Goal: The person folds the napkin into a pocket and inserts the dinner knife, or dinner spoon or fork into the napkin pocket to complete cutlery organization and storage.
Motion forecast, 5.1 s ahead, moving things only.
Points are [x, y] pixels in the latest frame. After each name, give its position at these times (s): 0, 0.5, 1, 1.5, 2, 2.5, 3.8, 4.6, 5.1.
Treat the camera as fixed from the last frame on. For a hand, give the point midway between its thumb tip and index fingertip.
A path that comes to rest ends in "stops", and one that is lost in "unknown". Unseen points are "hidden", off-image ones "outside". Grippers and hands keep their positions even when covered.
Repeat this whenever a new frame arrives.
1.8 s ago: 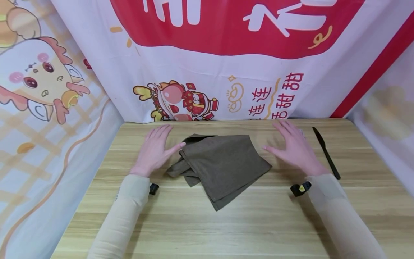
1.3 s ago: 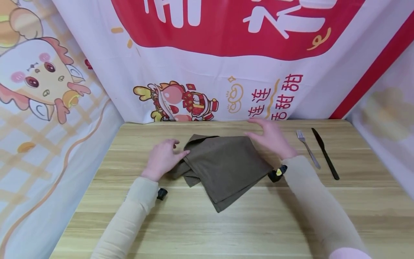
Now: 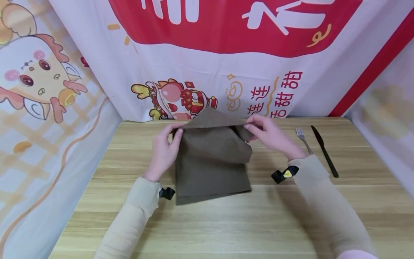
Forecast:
brown cloth napkin: [212, 158] [209, 144] [233, 139] [234, 176] [227, 179] [229, 171] [228, 170] [231, 165] [230, 192]
left hand: [181, 127] [170, 118] [178, 120] [170, 172] [163, 167] [153, 136] [155, 168] [156, 155] [155, 176]
right hand: [241, 128] [260, 102] unknown

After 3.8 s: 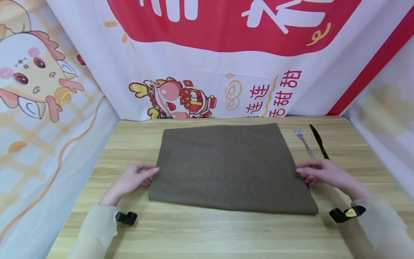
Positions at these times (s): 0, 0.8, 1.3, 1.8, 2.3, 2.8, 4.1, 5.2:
brown cloth napkin: [228, 169] [231, 164] [230, 191] [228, 188] [228, 187] [228, 188] [227, 187] [226, 185]
left hand: [154, 167] [155, 155] [154, 176] [177, 171] [182, 166] [179, 159] [165, 129] [163, 128]
right hand: [294, 169] [306, 154] [297, 183] [270, 166] [267, 161] [270, 156] [274, 126] [271, 124]

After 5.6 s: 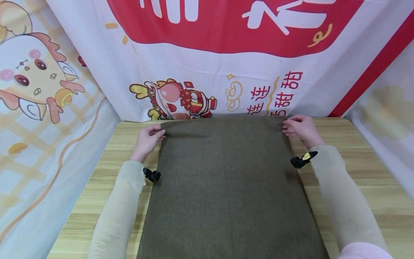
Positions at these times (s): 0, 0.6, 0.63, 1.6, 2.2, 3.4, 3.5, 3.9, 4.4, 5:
brown cloth napkin: [228, 186] [229, 170] [229, 168] [227, 167] [228, 174] [228, 180] [228, 180] [229, 180] [228, 178] [218, 172]
left hand: [161, 129] [158, 116] [158, 115] [149, 136] [146, 158] [155, 198] [157, 194] [155, 154] [159, 146] [148, 144]
right hand: [281, 121] [288, 108] [288, 107] [301, 126] [311, 150] [303, 196] [299, 190] [291, 157] [286, 143] [280, 139]

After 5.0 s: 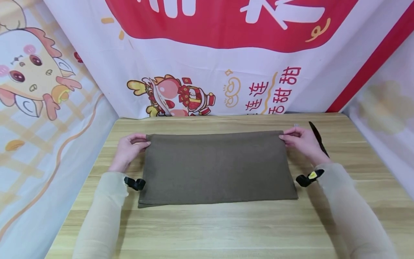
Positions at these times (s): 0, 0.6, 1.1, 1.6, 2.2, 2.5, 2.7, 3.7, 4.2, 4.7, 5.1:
left hand: [147, 140] [169, 130] [199, 121] [222, 107] [253, 105] [266, 126] [269, 132] [268, 136] [269, 133] [265, 128] [265, 126]
right hand: [278, 135] [282, 139] [291, 150] [292, 155] [292, 163] [292, 169] [290, 172] [286, 183] [285, 176] [286, 181] [289, 179]

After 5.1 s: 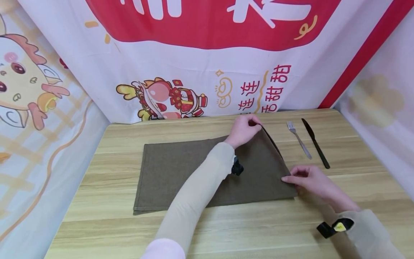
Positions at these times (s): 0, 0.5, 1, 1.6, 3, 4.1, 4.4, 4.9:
brown cloth napkin: [213, 171] [236, 174] [266, 174] [255, 176] [219, 174] [219, 178] stops
left hand: [258, 126] [263, 123] [275, 118] [255, 117] [187, 139] [185, 145] stops
right hand: [283, 178] [300, 171] [330, 159] [297, 174] [198, 192] [202, 178] [231, 135] [238, 134]

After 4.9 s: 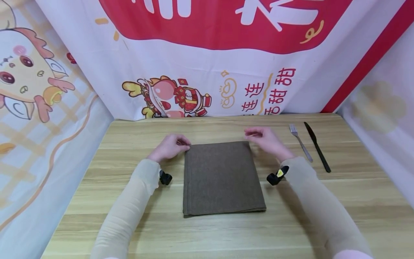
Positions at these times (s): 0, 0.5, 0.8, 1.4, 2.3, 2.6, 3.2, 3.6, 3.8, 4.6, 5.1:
brown cloth napkin: [221, 178] [222, 180] [222, 183] [223, 157] stops
left hand: [187, 145] [188, 146] [191, 146] [190, 125] [191, 137] [192, 145] [195, 172] [194, 185] [194, 186] [192, 186] [194, 182]
right hand: [242, 134] [241, 146] [245, 152] [248, 125] [247, 135] [249, 143] [254, 165] [254, 178] [252, 182] stops

